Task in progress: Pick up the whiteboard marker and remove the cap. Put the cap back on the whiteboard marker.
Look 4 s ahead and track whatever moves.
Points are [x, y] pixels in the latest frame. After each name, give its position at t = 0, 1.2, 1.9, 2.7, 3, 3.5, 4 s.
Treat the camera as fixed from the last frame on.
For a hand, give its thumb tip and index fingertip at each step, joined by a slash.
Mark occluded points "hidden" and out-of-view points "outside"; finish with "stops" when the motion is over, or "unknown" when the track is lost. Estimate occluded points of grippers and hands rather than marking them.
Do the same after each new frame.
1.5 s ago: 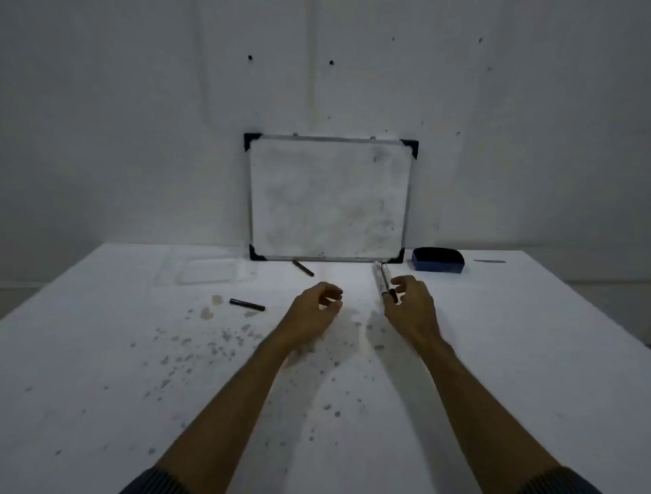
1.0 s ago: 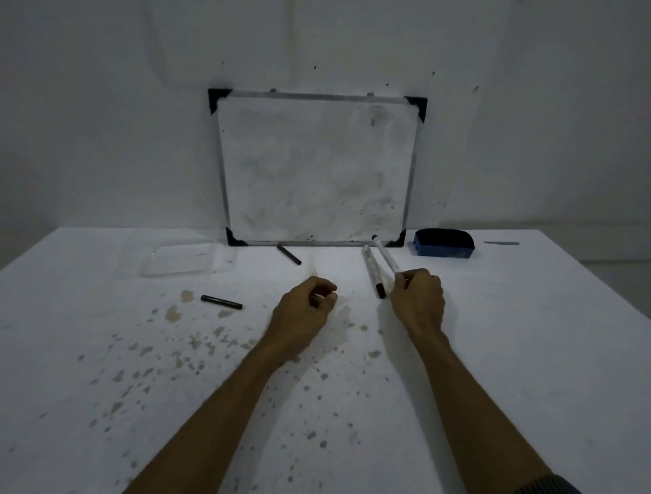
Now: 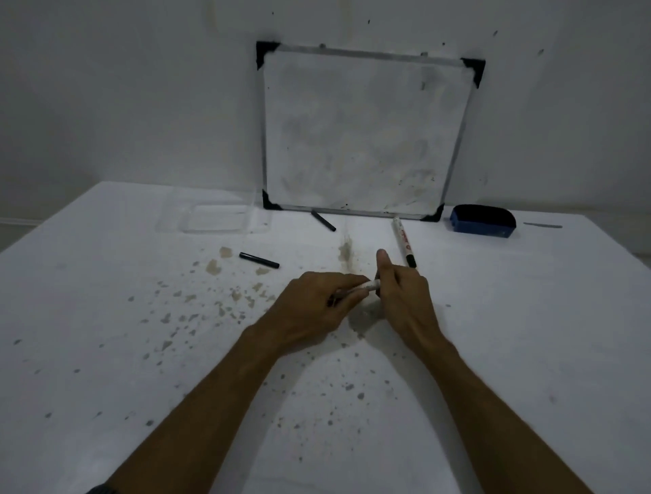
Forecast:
white marker with black cap: [354, 291] [342, 300] [328, 298] [325, 276] [329, 277] [340, 259] [377, 259]
small black marker end plug: hidden hidden [357, 292] [377, 266] [373, 277] hidden hidden
left hand: [363, 285]/[370, 276] [364, 296]/[370, 304] [347, 283]/[357, 305] [335, 261]/[347, 269] [334, 263]/[347, 277] [327, 245]/[345, 258] [331, 256]/[362, 270]
right hand: [383, 252]/[375, 292] [376, 265]/[379, 305] [363, 262]/[359, 285] [381, 266]/[379, 259] [374, 278]/[376, 274] [354, 263]/[363, 251] [388, 248]/[373, 258]

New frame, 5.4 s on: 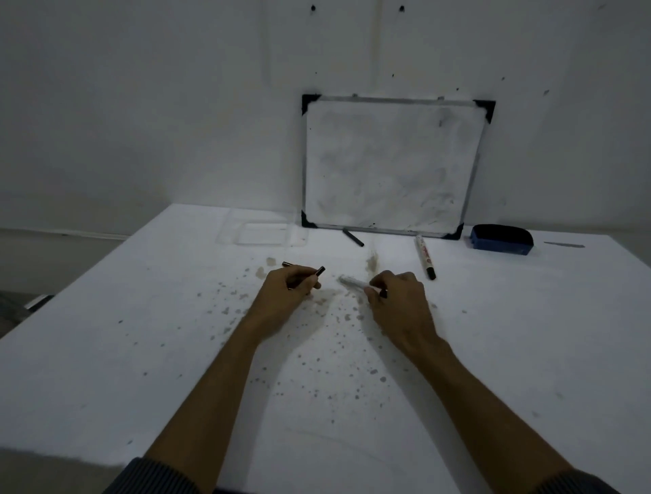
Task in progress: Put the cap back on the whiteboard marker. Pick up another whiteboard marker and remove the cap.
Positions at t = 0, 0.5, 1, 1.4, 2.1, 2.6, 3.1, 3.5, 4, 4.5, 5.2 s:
white marker with black cap: [361, 285] [359, 288] [357, 290] [356, 292] [356, 292] [353, 293] [347, 284] [348, 284] [348, 289] [345, 286] [357, 274]
small black marker end plug: hidden [397, 286] [397, 286] [397, 286] [397, 286] [397, 286] [397, 286] [397, 286] [397, 286] [397, 286] [383, 265]
dark gray ink cartridge: [314, 275] [281, 231] [275, 224] [272, 230] [266, 240] stops
black ink cartridge: [291, 265] [291, 265] [291, 265] [291, 265] [323, 239] [396, 252] [385, 262] [392, 261] [388, 265] hidden hidden
left hand: [311, 276]/[316, 274] [280, 232]/[289, 232] [270, 226]/[275, 225] [294, 217]/[298, 216] [296, 273]/[297, 275] [351, 275]/[339, 285] [353, 269]/[367, 267] [358, 275]/[371, 271] [362, 281]/[375, 275] [357, 275]/[368, 272] [359, 270]/[366, 263]
right hand: [367, 288]/[373, 285] [312, 266]/[326, 257] [319, 250]/[323, 273] [333, 257]/[328, 260] [336, 248]/[339, 250] [410, 266]/[408, 265] [404, 259]/[396, 257] [411, 255]/[408, 252] [404, 259]/[403, 254] [392, 261]/[384, 257] [390, 269]/[390, 262]

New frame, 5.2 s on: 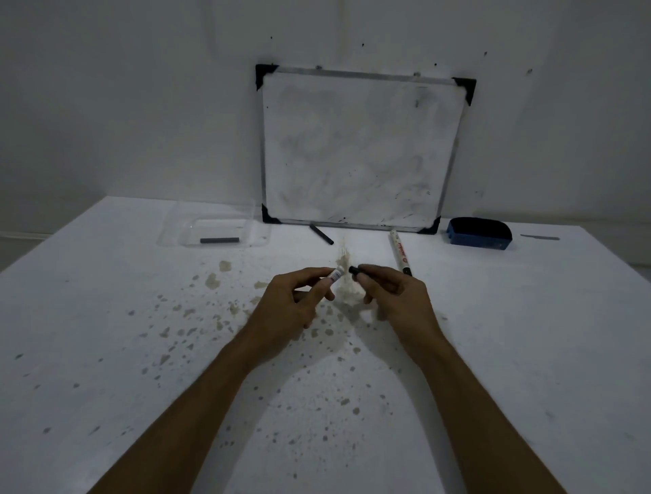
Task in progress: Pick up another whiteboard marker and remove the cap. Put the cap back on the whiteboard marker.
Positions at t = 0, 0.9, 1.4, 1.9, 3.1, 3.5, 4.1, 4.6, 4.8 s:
white marker with black cap: [323, 287] [326, 294] [319, 296] [328, 289] [434, 252] [433, 257] stops
marker with red label: [401, 253] [401, 253] [401, 253] [401, 253] [401, 253] [404, 246] [327, 267] [336, 295] [344, 297]
small black marker end plug: [354, 270] [352, 276] [346, 279] [340, 248] hidden hidden hidden hidden hidden
left hand: [327, 278]/[335, 269] [329, 286]/[340, 278] [325, 287]/[339, 289] [329, 261]/[345, 266] [367, 277]/[366, 271] [348, 265]/[352, 263] [327, 238]/[333, 244] [338, 291]/[344, 283] [344, 297]/[347, 279]
right hand: [363, 275]/[363, 266] [361, 277]/[356, 266] [353, 284]/[347, 272] [349, 276]/[366, 262] [429, 253]/[442, 264] [400, 266]/[410, 264] [328, 283]/[324, 281] [360, 267]/[347, 286] [376, 263]/[359, 302]

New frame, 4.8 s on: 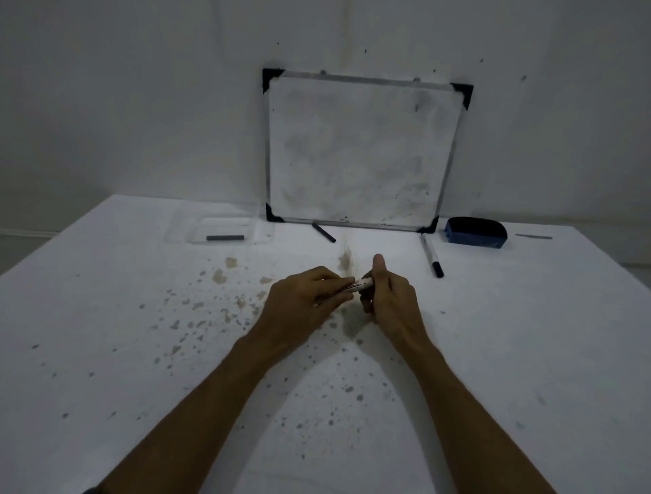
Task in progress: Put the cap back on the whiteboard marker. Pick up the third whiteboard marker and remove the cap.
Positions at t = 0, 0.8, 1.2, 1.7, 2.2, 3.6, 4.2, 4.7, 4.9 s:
marker with red label: [348, 290] [349, 294] [337, 304] [295, 286] [314, 291] [328, 276] [286, 256] [265, 257] [256, 260]
left hand: [347, 291]/[350, 275] [348, 293]/[356, 281] [340, 293]/[353, 306] [301, 264]/[318, 283] [302, 258]/[315, 274] [328, 276]/[351, 285] [314, 259]/[326, 257] [283, 256]/[281, 281] [271, 282]/[256, 288]
right hand: [378, 259]/[361, 297] [369, 272]/[369, 302] [359, 274]/[367, 310] [361, 279]/[361, 286] [356, 283]/[360, 274] [354, 263]/[363, 257] [332, 280]/[329, 275] [360, 276]/[358, 276] [344, 280]/[344, 277]

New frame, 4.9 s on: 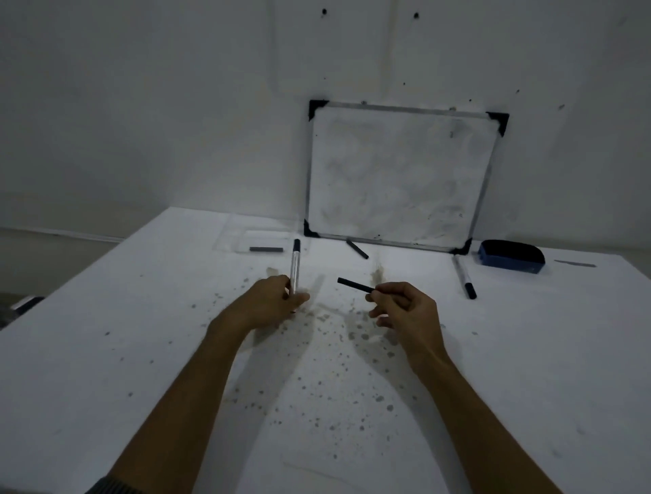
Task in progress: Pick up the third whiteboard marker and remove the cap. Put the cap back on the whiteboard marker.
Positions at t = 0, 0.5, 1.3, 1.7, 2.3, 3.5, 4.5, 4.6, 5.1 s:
marker with red label: [295, 271] [323, 295] [331, 307] [328, 305] [343, 291] [342, 300] [359, 302] stops
black ink cartridge: [357, 249] [357, 249] [357, 249] [357, 249] [357, 249] [368, 254] [398, 283] [394, 285] [398, 278]
dark ink cartridge: [356, 285] [322, 257] [274, 240] stops
left hand: [309, 291]/[294, 296] [312, 295]/[306, 294] [272, 285]/[268, 281] [333, 315]/[322, 297] [339, 268]/[345, 268] [353, 274]/[369, 281] [365, 291]/[375, 285] stops
right hand: [378, 294]/[377, 290] [342, 262]/[344, 258] [293, 224]/[297, 223] [349, 289]/[341, 284] [354, 295]/[348, 295] [383, 264]/[382, 264] [417, 274]/[407, 268] [415, 273]/[407, 266] [419, 273]/[413, 264]

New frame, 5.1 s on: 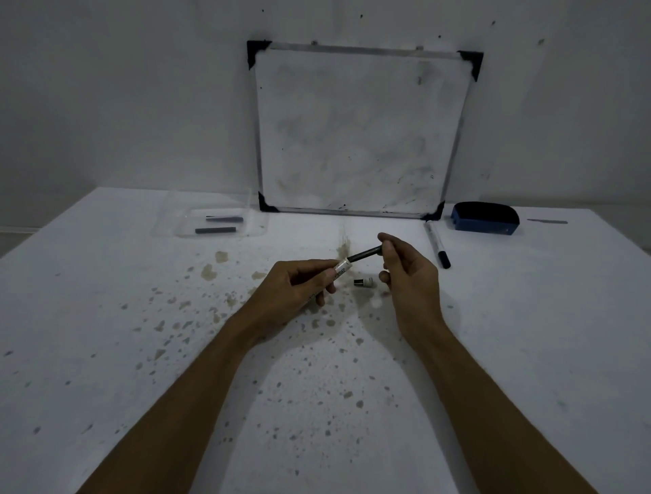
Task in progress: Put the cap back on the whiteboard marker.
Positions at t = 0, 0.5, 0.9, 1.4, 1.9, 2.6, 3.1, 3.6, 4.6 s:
marker with red label: [324, 281] [327, 281] [329, 284] [323, 275] [329, 278] [333, 280] [330, 285] [326, 292] [423, 234]
small white marker end plug: [363, 283] [363, 283] [363, 283] [363, 283] [362, 259] [354, 263] [349, 268] [351, 251] [411, 215]
black ink cartridge: [365, 254] [368, 255] [368, 258] [344, 255] hidden hidden hidden hidden hidden
left hand: [329, 273]/[340, 263] [331, 272]/[339, 259] [337, 277]/[345, 259] [326, 266]/[335, 259] [333, 272]/[342, 263] [336, 273]/[349, 272] [334, 275]/[346, 285] [342, 259]/[356, 266] [379, 266]/[367, 248]
right hand: [388, 246]/[381, 236] [391, 244]/[387, 227] [386, 246]/[381, 228] [368, 279]/[365, 258] [372, 258]/[365, 239] [361, 263]/[353, 252] [355, 269]/[348, 259] [354, 263]/[371, 249] [438, 245]/[441, 252]

